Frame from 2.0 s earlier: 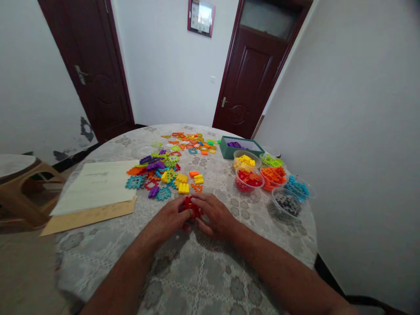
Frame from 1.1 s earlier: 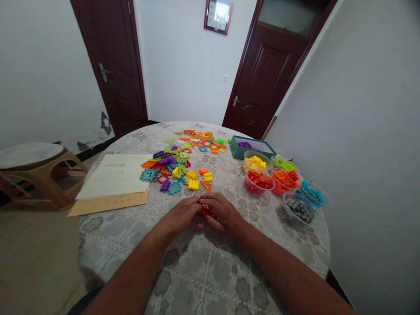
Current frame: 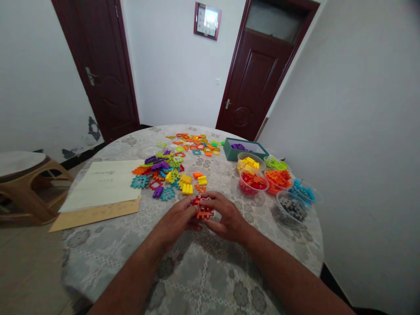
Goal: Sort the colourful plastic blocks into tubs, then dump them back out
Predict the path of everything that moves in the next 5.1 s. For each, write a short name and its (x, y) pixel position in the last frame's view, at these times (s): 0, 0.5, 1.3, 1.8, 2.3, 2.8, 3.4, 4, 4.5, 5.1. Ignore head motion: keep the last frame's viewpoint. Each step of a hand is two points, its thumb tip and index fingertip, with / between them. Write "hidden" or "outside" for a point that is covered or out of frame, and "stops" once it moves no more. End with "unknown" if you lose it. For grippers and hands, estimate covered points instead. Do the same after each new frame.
bunch of red lattice pieces: (203, 208) (247, 176) hidden hidden hidden hidden hidden hidden hidden hidden
orange triangle piece: (201, 188) (201, 188) (201, 188) (199, 191) (214, 189) (290, 166) (283, 174) hidden hidden hidden
small yellow ridged block: (202, 180) (202, 180) (202, 180) (202, 180) (202, 180) (202, 180) (202, 180) (202, 180) (204, 181) (191, 190)
left hand: (204, 206)/(207, 202) (191, 195)/(190, 194) (169, 199)/(171, 195) (173, 203)/(174, 197) (173, 202)/(174, 198) (177, 202)/(176, 199) (178, 204)/(177, 200) (182, 208)/(183, 202) (187, 218)/(186, 212) (186, 216)/(186, 212)
right hand: (204, 221)/(199, 204) (245, 178)/(246, 171) (223, 197)/(215, 188) (202, 197)/(201, 192) (219, 195)/(218, 194) (290, 170)/(289, 165) (287, 175)/(285, 175) (234, 188)/(229, 180) (203, 184)/(202, 179) (188, 195)/(189, 191)

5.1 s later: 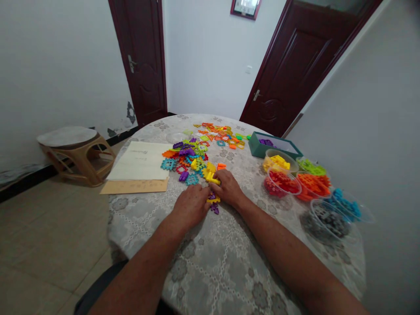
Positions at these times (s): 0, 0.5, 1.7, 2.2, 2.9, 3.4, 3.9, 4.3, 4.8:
yellow square frame piece: (213, 199) (208, 186) hidden hidden hidden hidden hidden hidden hidden
small yellow ridged block: (214, 179) (218, 177) (277, 152) hidden hidden hidden hidden hidden hidden
small orange ridged block: (221, 166) (221, 166) (221, 166) (221, 166) (224, 171) (290, 159) (324, 168) hidden hidden
left hand: (209, 203)/(208, 200) (203, 190)/(202, 194) (200, 186)/(201, 181) (201, 187)/(202, 184) (201, 188)/(201, 184) (201, 188)/(202, 183) (204, 189)/(203, 185) stops
right hand: (211, 183)/(212, 180) (218, 181)/(216, 173) (275, 153)/(274, 151) (274, 149)/(270, 146) (222, 175)/(219, 166) (289, 164)/(284, 154) (327, 172)/(321, 164) (314, 171)/(303, 167) (310, 167)/(300, 162)

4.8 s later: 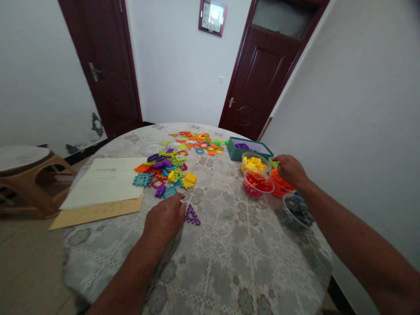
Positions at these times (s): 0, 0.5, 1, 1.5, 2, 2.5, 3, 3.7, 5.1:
yellow gear piece: (189, 180) (188, 181) (197, 176) (176, 187) (190, 181) (176, 197) (247, 155) hidden hidden
yellow toothed piece: hidden hidden hidden hidden (163, 192) (171, 196) (246, 157) hidden hidden
left hand: (182, 205)/(182, 200) (181, 208)/(183, 201) (178, 205)/(179, 199) (175, 197)/(175, 194) (167, 193)/(166, 186) (177, 195)/(173, 187) (181, 198)/(180, 190) (179, 204)/(183, 200) (153, 212)/(153, 199)
right hand: (278, 166)/(270, 162) (188, 191)/(189, 175) (202, 177)/(200, 175) (184, 186)/(185, 187) (191, 177)/(190, 184) (174, 195)/(178, 198) (250, 152)/(248, 151) (196, 162)/(194, 161) (164, 172)/(168, 169)

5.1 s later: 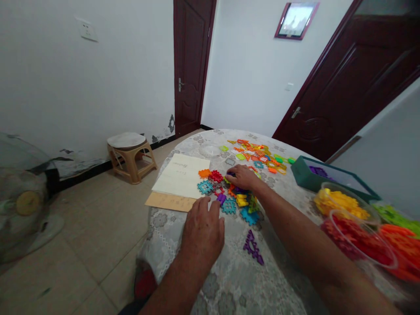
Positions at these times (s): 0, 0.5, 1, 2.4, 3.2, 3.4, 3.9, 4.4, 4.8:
lime green triangle piece: hidden (272, 239) outside stops
orange gear piece: (204, 173) (204, 173) (204, 173) (204, 173) hidden hidden hidden (259, 213) (275, 214)
red gear piece: (216, 176) (216, 176) (216, 176) (216, 176) (218, 174) (222, 177) (235, 202) (252, 211) (270, 220)
teal gear piece: (205, 187) (205, 187) hidden hidden (239, 204) stops
left hand: (218, 218)/(220, 205) (215, 210)/(214, 197) unknown
right hand: (226, 176)/(227, 174) (256, 209)/(251, 195) (281, 233)/(277, 211) (278, 237)/(275, 218) (280, 239)/(273, 222) (280, 240)/(273, 221) (281, 238)/(273, 222) (278, 233)/(276, 215) (287, 228)/(279, 214)

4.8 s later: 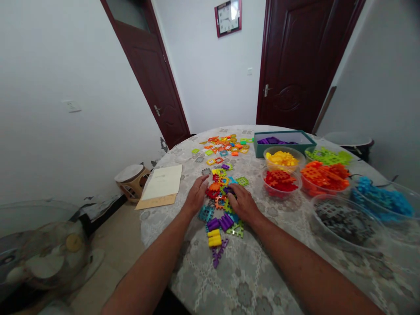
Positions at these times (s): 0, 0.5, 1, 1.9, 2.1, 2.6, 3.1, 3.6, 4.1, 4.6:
bunch of purple blocks: hidden (242, 184) (245, 181) (213, 205) (202, 202) (205, 202) (209, 204) (203, 201) (207, 202) (201, 200)
purple ridged block: (226, 222) (226, 222) (226, 222) (226, 222) (226, 222) (226, 222) (215, 211) hidden hidden hidden
yellow ridged block: (214, 238) (218, 223) (212, 207) (215, 226) stops
teal gear piece: (207, 214) (203, 209) (198, 194) stops
left hand: (208, 185)/(211, 178) (232, 239)/(224, 210) (218, 210)/(214, 194) (214, 206)/(215, 201) (203, 201)/(203, 202) (207, 205)/(207, 197) (210, 209)/(211, 198) (204, 207)/(202, 195) (208, 213)/(207, 197) (202, 206)/(200, 192)
right hand: (229, 194)/(226, 187) (245, 182)/(241, 180) (250, 179)/(246, 180) (219, 199)/(221, 211) (231, 198)/(229, 195) (228, 204)/(228, 195) (216, 215)/(212, 201) (226, 210)/(224, 204) (217, 206)/(213, 202) (236, 209)/(237, 204)

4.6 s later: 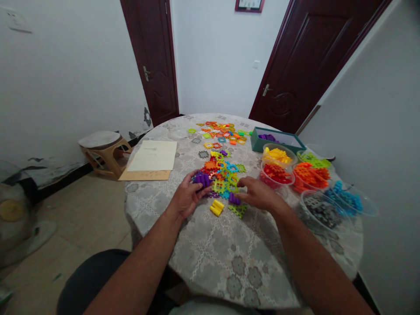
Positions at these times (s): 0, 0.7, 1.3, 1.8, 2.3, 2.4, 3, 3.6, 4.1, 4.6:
bunch of purple blocks: (201, 180) (202, 182) (208, 186) (209, 191) (257, 138) (264, 134) (262, 133) hidden hidden hidden
purple ridged block: (235, 199) (226, 182) hidden hidden hidden hidden hidden hidden hidden hidden
small purple pieces: hidden hidden hidden hidden (199, 185) (200, 184) (199, 184) (200, 186) (204, 187) (206, 180)
left hand: (205, 185)/(201, 172) (203, 193)/(202, 171) (211, 197)/(211, 176) (206, 196)/(211, 175) (196, 177)/(196, 176) (196, 177)/(196, 177) (194, 178)/(194, 177) (192, 185)/(196, 177) (198, 189)/(201, 181) (203, 187)/(204, 174)
right hand: (235, 193)/(236, 188) (227, 186)/(227, 188) (215, 193)/(215, 180) (207, 202)/(207, 179) (251, 138)/(253, 135) (260, 127)/(261, 127) (265, 130)/(268, 124) (212, 197)/(204, 194) (213, 195)/(208, 187) (211, 187)/(211, 178)

